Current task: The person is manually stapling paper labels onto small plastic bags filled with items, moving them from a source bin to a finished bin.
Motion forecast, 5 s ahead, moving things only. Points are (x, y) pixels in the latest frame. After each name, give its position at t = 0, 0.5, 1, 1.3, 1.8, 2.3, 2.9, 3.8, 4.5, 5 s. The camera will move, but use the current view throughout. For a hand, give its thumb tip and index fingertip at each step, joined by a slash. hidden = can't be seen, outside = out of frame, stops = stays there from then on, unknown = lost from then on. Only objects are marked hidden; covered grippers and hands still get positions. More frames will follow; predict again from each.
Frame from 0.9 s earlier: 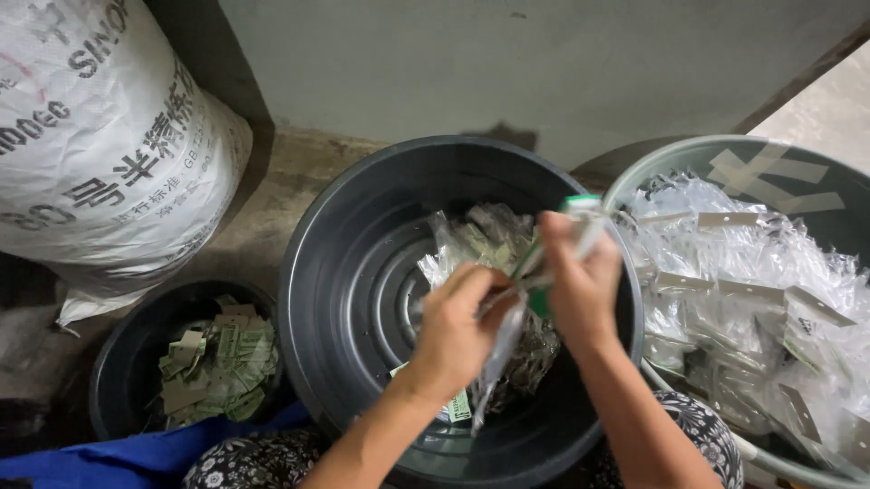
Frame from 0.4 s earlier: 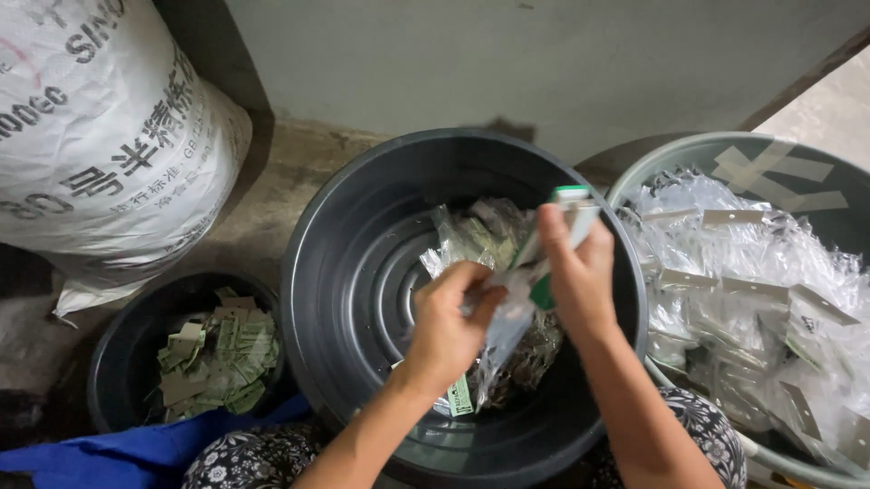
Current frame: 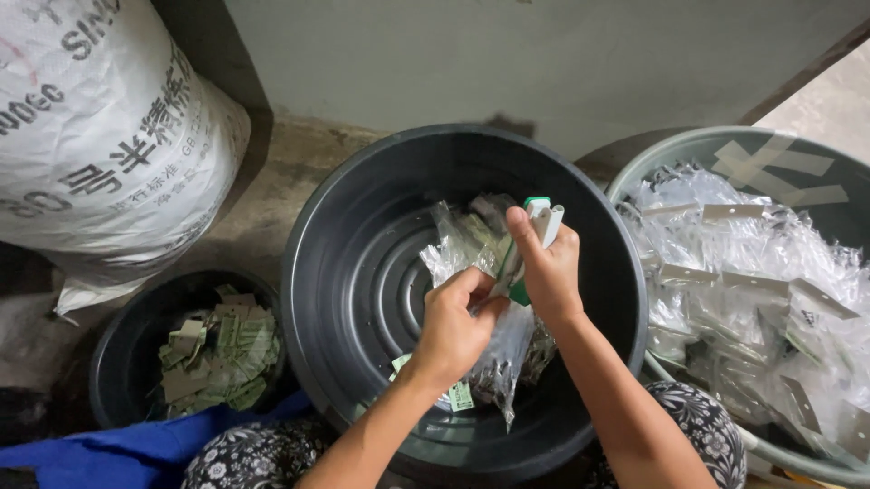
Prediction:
green and white stapler: (530, 247) (538, 259) (559, 258) (576, 283) (570, 298) (546, 292) (562, 295) (597, 280) (603, 281) (754, 221)
bunch of clear plastic bags with header card: (507, 346) (515, 351) (506, 336) (494, 311) (497, 327) (507, 273) (495, 262) (524, 268) (535, 323) (637, 289)
left hand: (515, 304)/(504, 298) (547, 329)/(512, 302) (514, 312)/(505, 293) (492, 287)/(474, 267) (499, 291)/(484, 269) (502, 303)/(496, 270) (507, 284)/(450, 191) (508, 326)/(510, 294) (562, 316)/(535, 235) (541, 384)/(548, 354)
right hand: (507, 212)/(520, 249) (508, 231)/(524, 262) (559, 223)/(553, 250) (532, 294)/(548, 274) (526, 308)/(545, 285) (516, 302)/(531, 286) (518, 305)/(535, 291) (558, 293)/(567, 278) (574, 296)/(579, 265) (728, 227)/(748, 216)

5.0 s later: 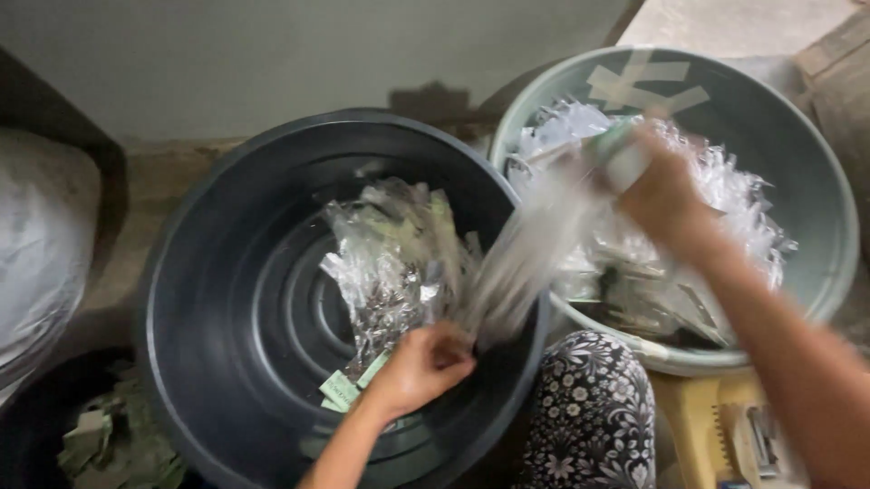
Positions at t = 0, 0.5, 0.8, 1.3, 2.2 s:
green and white stapler: (616, 156) (854, 195) (776, 303) (705, 281) (523, 225)
bunch of clear plastic bags with header card: (530, 251) outside (775, 284) hidden hidden
left hand: (463, 374)/(466, 340) (388, 356)/(389, 336) (356, 349)/(355, 329) (363, 364)/(361, 356) (333, 207)/(334, 208)
right hand: (595, 168)/(609, 152) outside (799, 312)/(797, 308) unknown

